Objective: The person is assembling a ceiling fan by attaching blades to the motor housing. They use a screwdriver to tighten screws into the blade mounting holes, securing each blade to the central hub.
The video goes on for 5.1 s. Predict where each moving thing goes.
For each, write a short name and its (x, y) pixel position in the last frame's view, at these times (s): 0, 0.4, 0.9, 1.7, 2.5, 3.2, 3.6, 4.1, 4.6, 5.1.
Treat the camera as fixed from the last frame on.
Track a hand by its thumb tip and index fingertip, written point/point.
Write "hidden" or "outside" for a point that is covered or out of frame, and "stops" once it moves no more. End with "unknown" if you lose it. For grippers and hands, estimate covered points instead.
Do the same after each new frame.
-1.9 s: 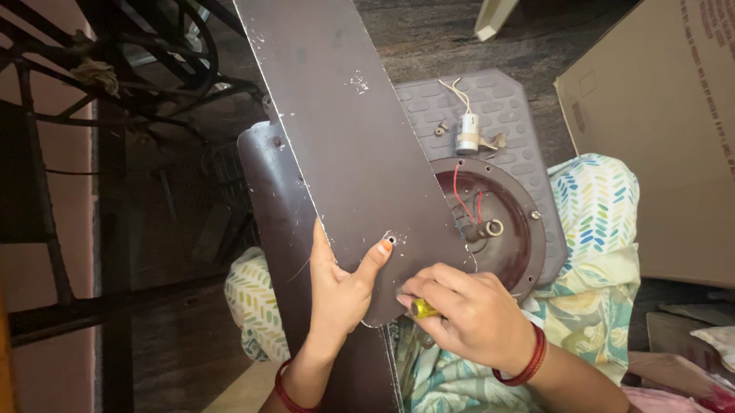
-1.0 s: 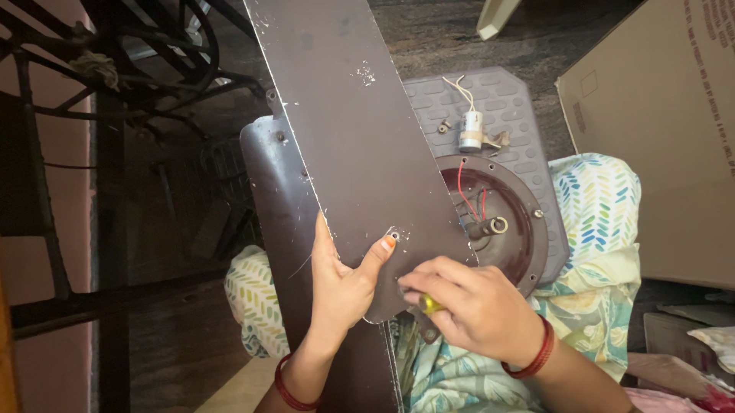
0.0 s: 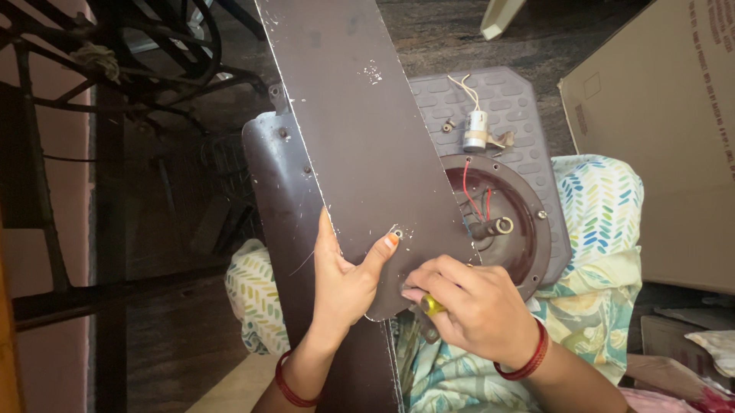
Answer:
brown fan blade with empty holes: (363, 126) (363, 127) (364, 123) (359, 107) (359, 111) (364, 124) (364, 123) (364, 125) stops
right hand: (414, 299)/(416, 284) (401, 308)/(419, 281) (411, 309)/(422, 277) (421, 301)/(422, 286) (413, 310)/(419, 276) (413, 305)/(420, 286) (412, 313)/(417, 282) (425, 307)/(414, 287) stops

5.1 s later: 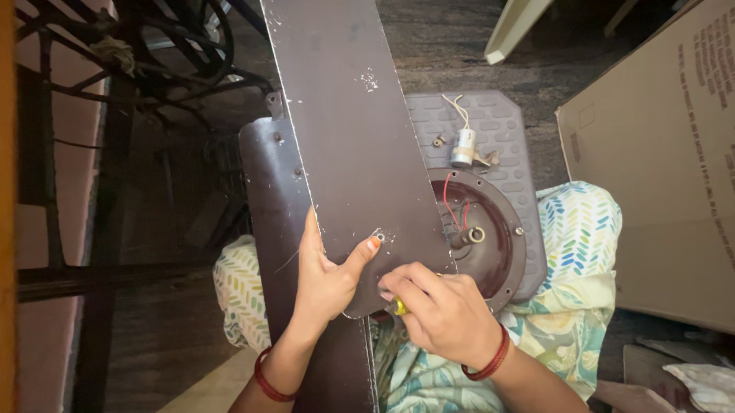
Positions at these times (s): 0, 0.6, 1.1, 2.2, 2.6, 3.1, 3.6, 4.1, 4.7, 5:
brown fan blade with empty holes: (351, 128) (350, 130) (347, 131) (345, 132) (347, 131) (350, 132) (343, 123) (330, 144) (346, 104) (346, 102)
yellow screwdriver: (400, 306) (403, 304) (399, 304) (402, 306) (400, 306) (485, 318) (647, 357) outside (431, 125) (463, 96)
left hand: (374, 238)/(349, 196) (371, 237)/(345, 198) (369, 238)/(343, 198) (369, 242)/(343, 200) (370, 240)/(346, 201) (371, 240)/(349, 198) (368, 241)/(342, 194) (361, 257)/(334, 218) (371, 229)/(346, 186) (367, 229)/(344, 183)
right hand: (400, 304)/(389, 286) (389, 302)/(382, 280) (390, 303)/(383, 285) (374, 314)/(389, 282) (396, 303)/(385, 290) (441, 292)/(443, 282) (464, 251)/(462, 242) (490, 241)/(475, 233) (433, 137)/(424, 126) (437, 105)/(428, 92)

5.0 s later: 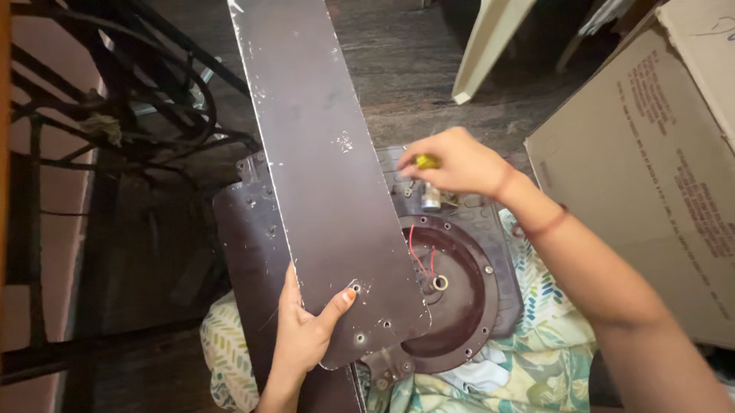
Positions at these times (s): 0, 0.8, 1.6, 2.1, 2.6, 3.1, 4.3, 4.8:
brown fan blade with empty holes: (322, 176) (325, 170) (335, 185) (333, 184) (333, 187) (330, 183) (334, 186) (325, 182)
yellow screwdriver: (426, 162) (455, 407) (392, 360) (392, 361) (393, 361) (389, 357) (394, 365) (500, 399)
left hand: (349, 291)/(324, 248) (355, 286)/(333, 246) (306, 299)/(338, 284) (309, 321)/(342, 301) (307, 288)/(322, 248) (411, 171)/(422, 168) (325, 242)/(314, 212) (310, 245)/(294, 210)
right hand: (404, 171)/(395, 160) (427, 410)/(414, 365) (370, 364)/(369, 299) (374, 364)/(378, 293) (377, 365)/(379, 295) (376, 361)/(379, 291) (361, 370)/(379, 301) (465, 354)/(463, 335)

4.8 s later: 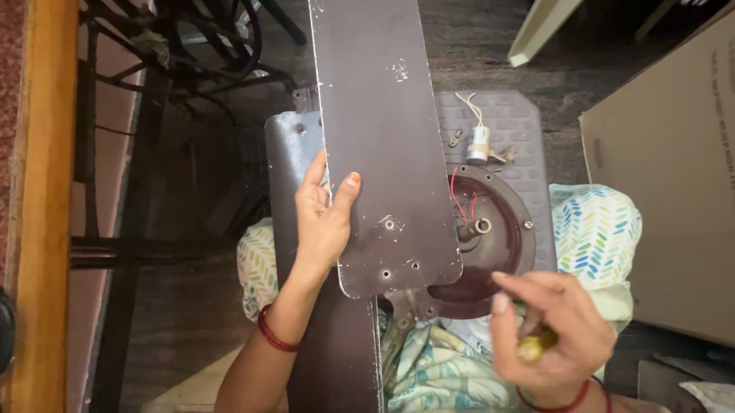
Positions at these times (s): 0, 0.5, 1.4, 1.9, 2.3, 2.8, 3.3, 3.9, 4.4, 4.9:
brown fan blade with empty holes: (380, 115) (322, 124) (387, 139) (398, 132) (389, 135) (438, 152) (418, 159) (384, 191) (282, 105) (303, 199)
brown fan blade with long scratch: (327, 315) (327, 315) (327, 315) (327, 315) (325, 287) (330, 285) (293, 287) (302, 245) (349, 229) (344, 233)
yellow screwdriver: (534, 345) (553, 323) (490, 297) (509, 301) (513, 305) (548, 345) (530, 344) (459, 335) (415, 348) (445, 350)
left hand: (357, 176)/(344, 141) (301, 198)/(284, 163) (355, 211)/(344, 164) (281, 202)/(268, 179) (333, 230)/(269, 206) (307, 216)/(270, 212) (234, 207)/(233, 227) (257, 143)/(262, 158) (312, 123)/(309, 148) (315, 133)/(315, 152)
right hand: (502, 301)/(506, 280) (505, 294)/(509, 289) (454, 297)/(437, 273) (470, 302)/(455, 276) (474, 302)/(458, 287) (505, 328)/(492, 312) (493, 331)/(481, 313) (427, 324)/(418, 309) (393, 344)/(383, 325) (416, 340)/(410, 317)

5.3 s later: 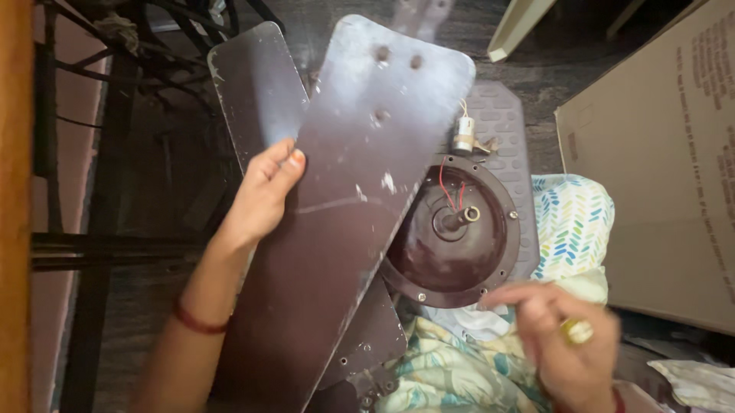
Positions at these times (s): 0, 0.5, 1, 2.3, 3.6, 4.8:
brown fan blade with long scratch: (308, 270) (315, 325) (274, 314) (237, 330) (220, 322) (210, 306)
yellow screwdriver: (575, 332) (539, 207) (531, 250) (484, 308) (449, 263) (383, 198)
left hand: (299, 154)/(316, 158) (335, 238)/(346, 250) (404, 339)/(349, 197) (321, 369)/(372, 256) (307, 350)/(370, 241) (327, 363)/(309, 340)
right hand: (522, 297)/(498, 290) (498, 189)/(491, 204) (507, 220)/(494, 234) (449, 308)/(456, 319) (430, 273)/(429, 251) (359, 228)/(373, 213)

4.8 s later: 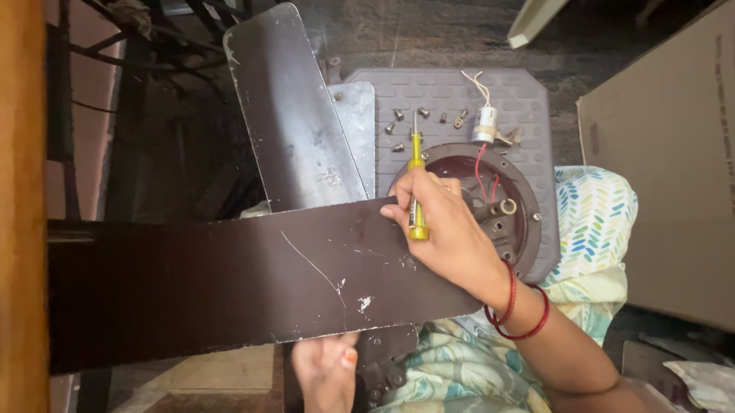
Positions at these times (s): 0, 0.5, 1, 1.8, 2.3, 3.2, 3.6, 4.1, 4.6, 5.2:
yellow screwdriver: (417, 184) (461, 201) (602, 266) (568, 260) (554, 253) (548, 235) (548, 235) (542, 233) (537, 242) (546, 240)
left hand: (349, 347)/(332, 325) (366, 298)/(365, 276) (371, 303)/(367, 281) (374, 306)/(373, 294) (377, 307)/(375, 289) (405, 301)/(406, 288) (404, 296)/(413, 281) (404, 297)/(416, 284) (408, 297)/(422, 288) (407, 294)/(422, 281)
right hand: (390, 214)/(406, 199) (426, 232)/(439, 192) (568, 257)/(569, 241) (539, 258)/(532, 240) (533, 255)/(523, 239) (507, 240)/(507, 227) (514, 252)/(509, 230) (505, 249)/(508, 230) (507, 260)/(499, 245) (501, 249)/(504, 244)

